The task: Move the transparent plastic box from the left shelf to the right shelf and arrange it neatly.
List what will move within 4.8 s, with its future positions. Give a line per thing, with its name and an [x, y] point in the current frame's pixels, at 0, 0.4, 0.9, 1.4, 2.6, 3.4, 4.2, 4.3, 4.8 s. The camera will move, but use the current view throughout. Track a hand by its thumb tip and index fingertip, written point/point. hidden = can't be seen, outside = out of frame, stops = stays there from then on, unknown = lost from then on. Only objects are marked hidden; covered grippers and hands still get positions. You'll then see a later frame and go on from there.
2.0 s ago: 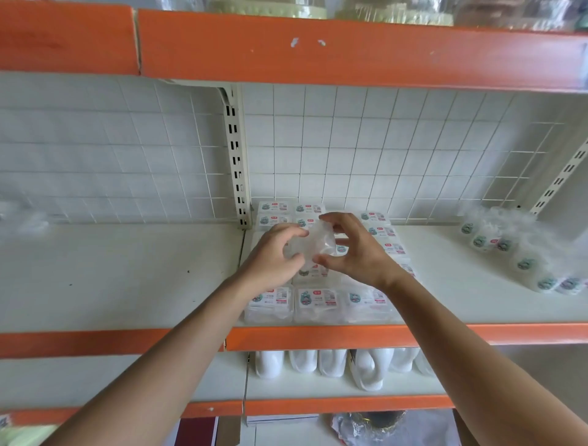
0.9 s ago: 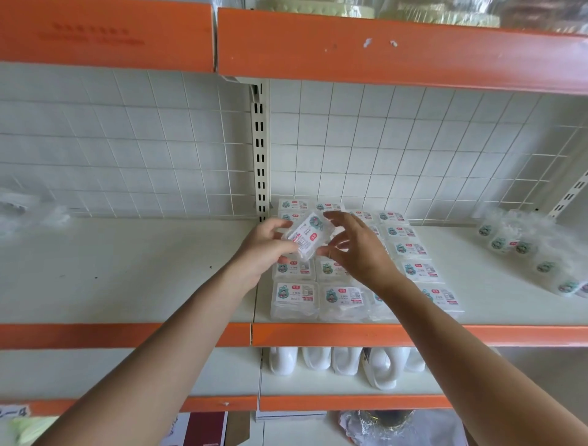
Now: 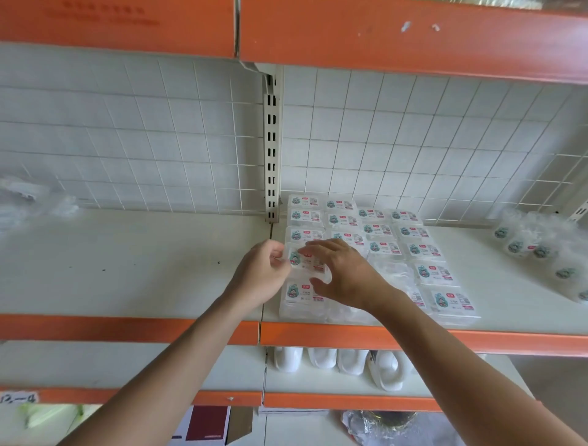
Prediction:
transparent plastic box with label: [390, 272] [390, 272] [390, 272] [390, 272] [368, 255] [367, 245] [360, 268] [358, 267] [353, 263]
left hand: [286, 257]/[286, 246] [290, 266]/[289, 247] [293, 264]/[290, 236] [347, 266]/[346, 237] [346, 244]/[339, 227] [349, 245]/[345, 234] [325, 260]/[323, 243] [323, 265]/[318, 252] [321, 263]/[312, 237]
right hand: [312, 281]/[301, 251] [311, 274]/[304, 251] [311, 275]/[306, 250] [368, 286]/[372, 250] [360, 274]/[365, 231] [368, 250]/[378, 232] [355, 283]/[359, 252] [353, 282]/[358, 252] [349, 270]/[352, 249]

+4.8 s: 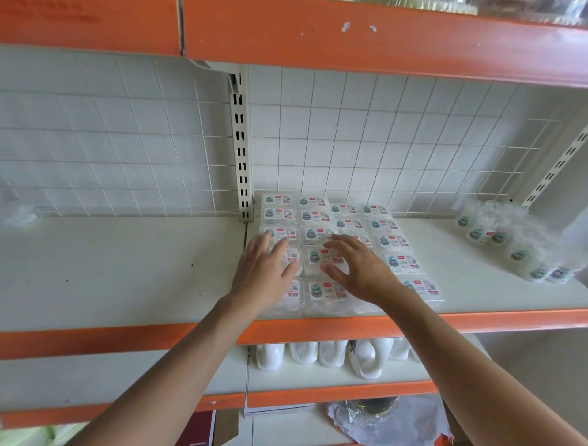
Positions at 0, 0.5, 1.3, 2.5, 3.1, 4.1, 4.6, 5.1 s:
left hand: [294, 259]/[285, 234] [294, 257]/[281, 233] [224, 253]/[213, 226] outside outside outside outside outside
right hand: [322, 264]/[325, 243] [321, 263]/[327, 237] [249, 255]/[260, 220] outside outside/[4, 204] outside outside outside/[4, 210]

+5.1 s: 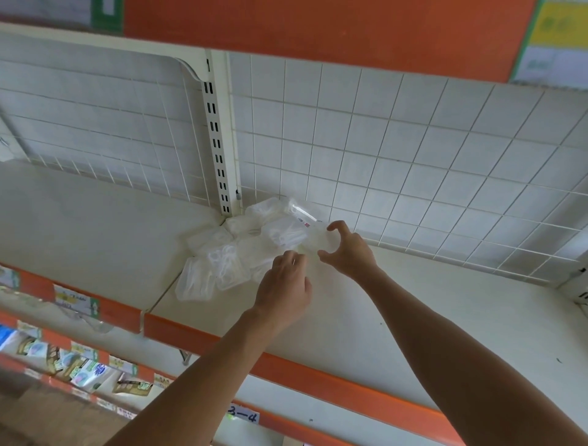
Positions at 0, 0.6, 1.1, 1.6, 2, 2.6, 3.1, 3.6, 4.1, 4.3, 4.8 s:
transparent plastic box with label: [325, 239] [397, 298] [502, 337] outside outside outside outside outside outside outside outside
transparent plastic box with label: [264, 271] [370, 294] [467, 351] outside outside [581, 406] [568, 401] [568, 401] [568, 401] [568, 401] outside
left hand: [304, 273]/[304, 257] [371, 307]/[372, 274] [470, 372]/[455, 322] outside outside outside outside outside outside outside outside
right hand: [319, 253]/[330, 231] [390, 312]/[391, 283] [501, 356]/[511, 330] outside outside outside outside outside outside outside outside

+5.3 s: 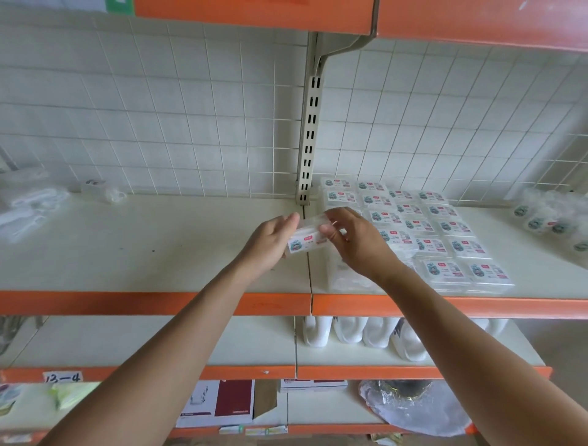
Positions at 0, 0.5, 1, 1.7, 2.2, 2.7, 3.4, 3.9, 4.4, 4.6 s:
transparent plastic box with label: [309, 237] [337, 242] [353, 237] [404, 261] [400, 262] [395, 260] hidden hidden hidden hidden
left hand: [299, 214]/[297, 236] [328, 225]/[328, 240] [345, 226]/[350, 226] [377, 262]/[374, 252] [369, 272]/[368, 253] [365, 277]/[366, 251] [327, 273]/[305, 231] [120, 259]/[102, 222] [11, 249]/outside [1, 236]/outside
right hand: [322, 223]/[322, 218] [353, 215]/[349, 208] [372, 230]/[375, 219] [408, 283]/[412, 252] [403, 282]/[408, 257] [398, 279]/[406, 254] [342, 255]/[343, 219] [147, 256]/[155, 212] [61, 245]/[71, 208] [62, 227]/[69, 194]

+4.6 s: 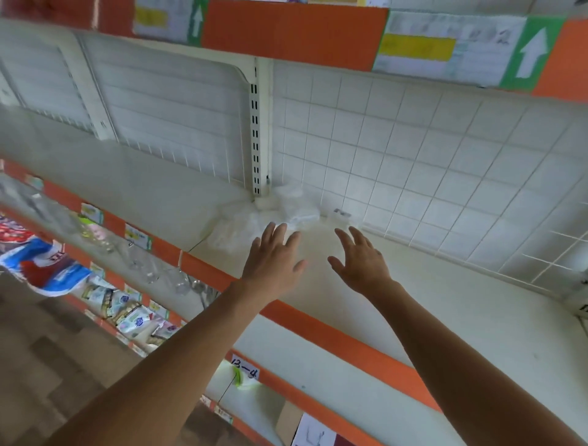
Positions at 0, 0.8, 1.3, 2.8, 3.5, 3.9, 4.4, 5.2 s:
transparent plastic box with label: [301, 212] [303, 208] [334, 215] outside outside outside outside outside
small clear cylindrical plastic container: [345, 219] [339, 223] [375, 242] outside outside outside outside outside
left hand: [304, 256]/[296, 228] [304, 215]/[297, 198] [330, 222]/[329, 202] outside outside outside outside outside
right hand: [330, 256]/[340, 226] [335, 233]/[344, 218] [363, 251]/[384, 237] outside outside outside outside outside

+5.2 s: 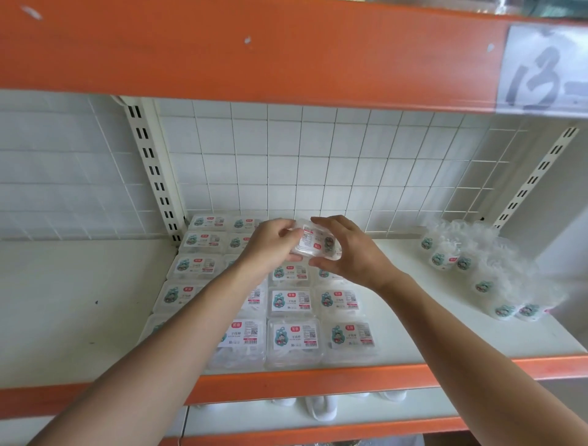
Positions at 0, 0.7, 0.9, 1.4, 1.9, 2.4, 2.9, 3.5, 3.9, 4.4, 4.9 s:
transparent plastic box with label: [315, 241] [311, 231] [306, 232] [299, 220] [287, 224] stops
small clear cylindrical plastic container: [367, 262] [367, 262] [367, 262] [367, 262] [367, 262] [367, 262] [368, 267] [464, 249] [502, 267] [497, 269] [500, 279]
left hand: [301, 231]/[302, 228] [296, 238]/[291, 228] [286, 224]/[290, 221] [260, 211]/[268, 205] [254, 238]/[256, 231] [268, 233]/[264, 225] [336, 242]/[332, 230] [417, 249]/[412, 246] [455, 257]/[457, 238] [457, 252]/[442, 239] [474, 273]/[463, 253]
right hand: [310, 261]/[313, 217] [317, 224]/[324, 218] [308, 247]/[311, 211] [296, 235]/[301, 210] [289, 236]/[293, 220] [294, 233]/[297, 214] [359, 261]/[363, 239] [442, 246]/[444, 242] [462, 263]/[470, 258] [466, 257]/[468, 245] [495, 267]/[480, 251]

